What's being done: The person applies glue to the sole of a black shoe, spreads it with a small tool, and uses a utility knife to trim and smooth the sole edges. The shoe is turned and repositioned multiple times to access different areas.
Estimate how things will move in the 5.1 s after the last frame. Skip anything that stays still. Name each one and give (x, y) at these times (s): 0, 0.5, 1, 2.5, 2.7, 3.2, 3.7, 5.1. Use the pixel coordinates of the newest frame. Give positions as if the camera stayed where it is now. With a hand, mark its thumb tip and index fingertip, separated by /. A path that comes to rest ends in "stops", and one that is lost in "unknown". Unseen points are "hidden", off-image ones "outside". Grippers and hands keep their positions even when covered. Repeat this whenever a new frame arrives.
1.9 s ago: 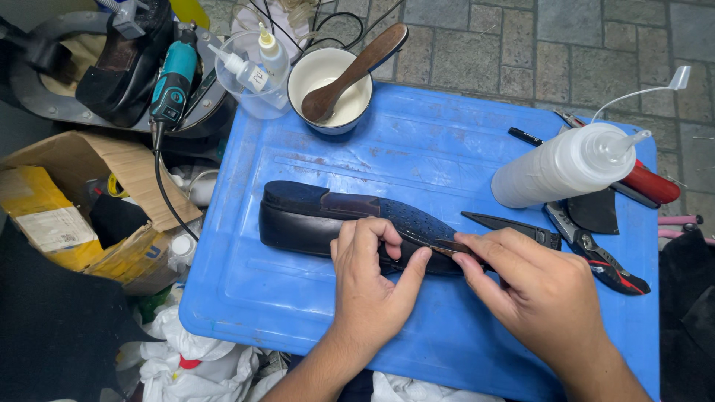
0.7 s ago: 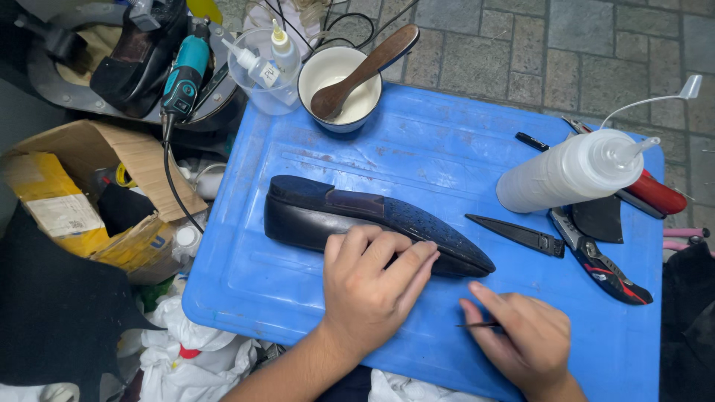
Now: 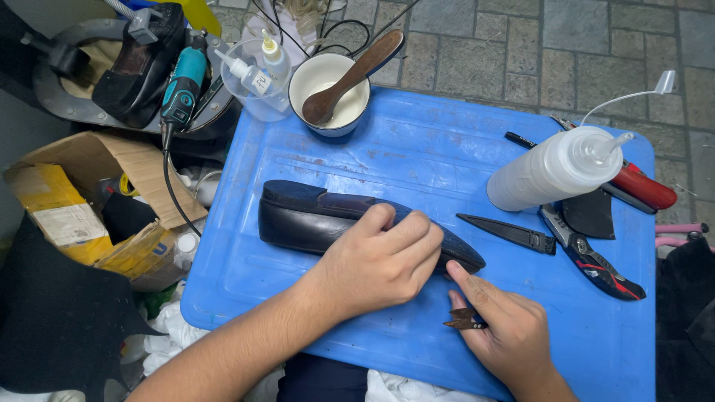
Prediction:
black leather shoe with studded sole: (360, 219) (362, 218) (360, 219) (362, 234) stops
black thread snips: (469, 319) (469, 318) (469, 316) (472, 331) (471, 333) (496, 320) (523, 296) (526, 295)
left hand: (422, 259)/(419, 249) (404, 262)/(399, 247) (413, 260)/(423, 237) (361, 276)/(360, 273) (376, 294)/(365, 292) (390, 303)/(367, 304) (324, 266)/(218, 227) (321, 262)/(239, 181)
right hand: (449, 299)/(452, 265) (449, 298)/(453, 262) (451, 298)/(455, 262) (455, 310)/(451, 281) (456, 313)/(451, 284) (484, 331)/(483, 292) (504, 303)/(523, 261) (426, 307)/(417, 300)

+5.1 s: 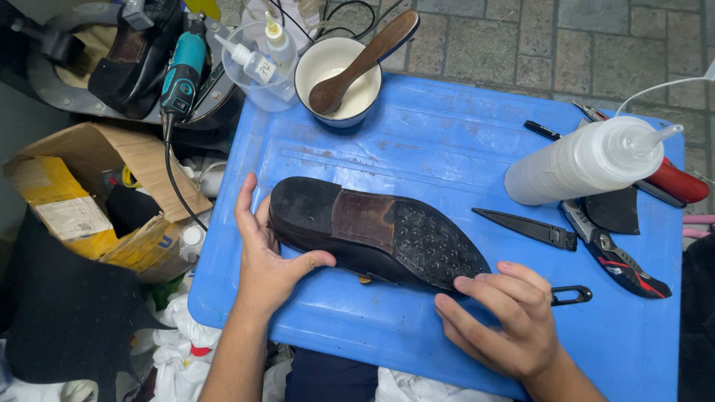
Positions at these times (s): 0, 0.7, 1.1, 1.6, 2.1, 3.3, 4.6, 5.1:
black leather shoe with studded sole: (378, 232) (384, 235) (370, 234) (378, 231) (385, 221) (379, 215) stops
black thread snips: (555, 297) (538, 301) stops
black and red utility knife: (612, 255) (612, 255) (603, 244) (624, 269) (616, 305) (519, 273) stops
left hand: (336, 260)/(249, 176) (338, 255)/(262, 182) (242, 227)/(243, 231) (399, 295)/(378, 262) (399, 270)/(393, 227) (395, 274)/(402, 231) stops
right hand: (446, 307)/(439, 301) (505, 300)/(533, 309) (593, 257)/(607, 242) (632, 288)/(642, 256) (604, 299)/(588, 244) (458, 247)/(470, 222) (459, 247)/(472, 224) (461, 247)/(474, 226)

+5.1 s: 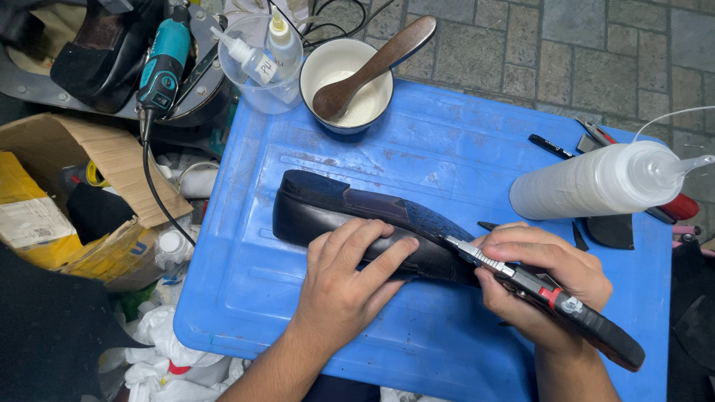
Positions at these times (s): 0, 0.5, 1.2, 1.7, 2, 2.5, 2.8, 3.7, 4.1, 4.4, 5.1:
black leather shoe with studded sole: (382, 226) (382, 226) (382, 226) (382, 227) (388, 236) (391, 244) (394, 244) (404, 243) (409, 243) (409, 243) (402, 227)
black and red utility knife: (550, 298) (552, 301) (554, 305) (558, 313) (621, 337) (608, 320) (611, 320) (615, 306) (590, 307) (586, 312) (596, 307)
left hand: (401, 288)/(412, 245) (401, 287)/(412, 244) (402, 288)/(411, 243) (401, 288)/(410, 245) (416, 288)/(405, 260) (422, 280)/(411, 273) (429, 288)/(414, 275) (472, 320)/(496, 307) (434, 337)/(462, 316) (251, 215)/(241, 202) (304, 217)/(263, 147)
right hand: (475, 265)/(492, 245) (478, 266)/(497, 246) (480, 273)/(494, 251) (483, 282)/(499, 261) (569, 339)/(580, 310) (564, 327)/(559, 322) (563, 321)/(566, 311) (618, 317)/(646, 303) (622, 333)/(638, 311) (617, 337)/(643, 312) (506, 287)/(531, 232)

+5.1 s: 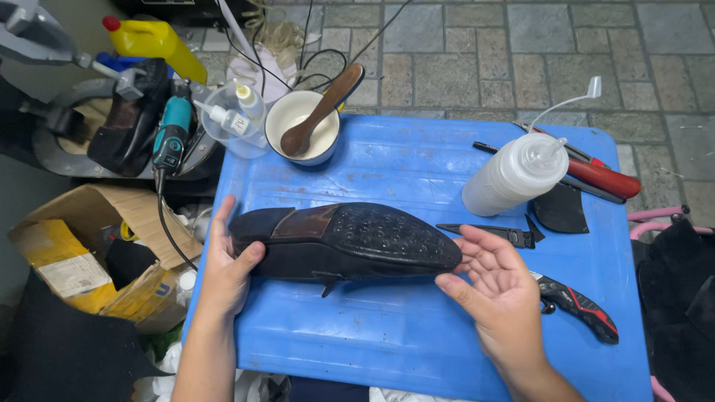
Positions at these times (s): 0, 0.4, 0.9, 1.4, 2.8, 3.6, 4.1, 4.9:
black leather shoe with studded sole: (344, 241) (346, 236) (349, 238) (346, 224) (320, 256) (371, 223) (348, 215) (334, 207)
left hand: (264, 245)/(234, 193) (259, 234)/(247, 203) (259, 233)/(255, 205) (290, 265)/(214, 206) (306, 321)/(232, 237) (370, 332)/(321, 261) (306, 221)/(355, 209) (337, 235)/(337, 211)
right hand: (444, 282)/(462, 231) (434, 257)/(456, 225) (428, 255)/(462, 228) (454, 250)/(470, 224) (430, 272)/(453, 208) (402, 266)/(410, 225) (383, 256)/(388, 214) (557, 212)/(453, 180)

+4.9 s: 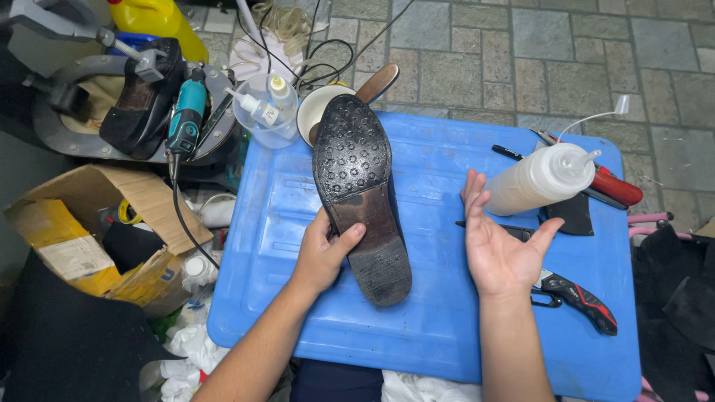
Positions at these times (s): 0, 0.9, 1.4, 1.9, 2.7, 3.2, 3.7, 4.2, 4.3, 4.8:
large white glue squeeze bottle: (537, 181) (493, 255) (482, 253) (482, 271) (503, 243) (495, 255) (501, 257) (498, 244) (504, 252) (475, 189)
right hand: (575, 218)/(474, 180) (486, 277)/(523, 225) (469, 272)/(513, 225) (472, 290)/(504, 244) (501, 262)/(523, 216) (493, 276)/(520, 230) (498, 278)/(528, 234) (508, 260)/(522, 228) (507, 274)/(533, 233) (509, 190)/(453, 182)

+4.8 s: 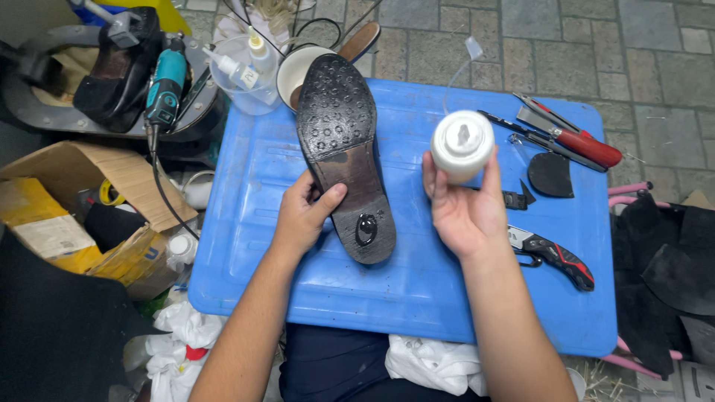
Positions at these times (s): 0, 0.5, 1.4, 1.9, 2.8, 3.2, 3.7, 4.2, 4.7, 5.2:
large white glue squeeze bottle: (463, 147) (465, 122) stops
small black brush with pointed handle: (512, 199) (479, 194) (454, 180) (443, 193) (423, 200) (455, 204) (448, 217) (453, 258) (428, 245) (421, 252)
left hand: (342, 188)/(342, 168) (343, 188)/(341, 169) (343, 189)/(296, 169) stops
right hand: (497, 146)/(441, 143) (478, 169)/(456, 177) (440, 190)/(443, 175) (422, 206)/(429, 180) (408, 196)/(419, 195) (431, 195)/(440, 197) (430, 214)/(439, 209) (432, 261)/(419, 249) (431, 252)/(404, 240) (424, 256)/(404, 240)

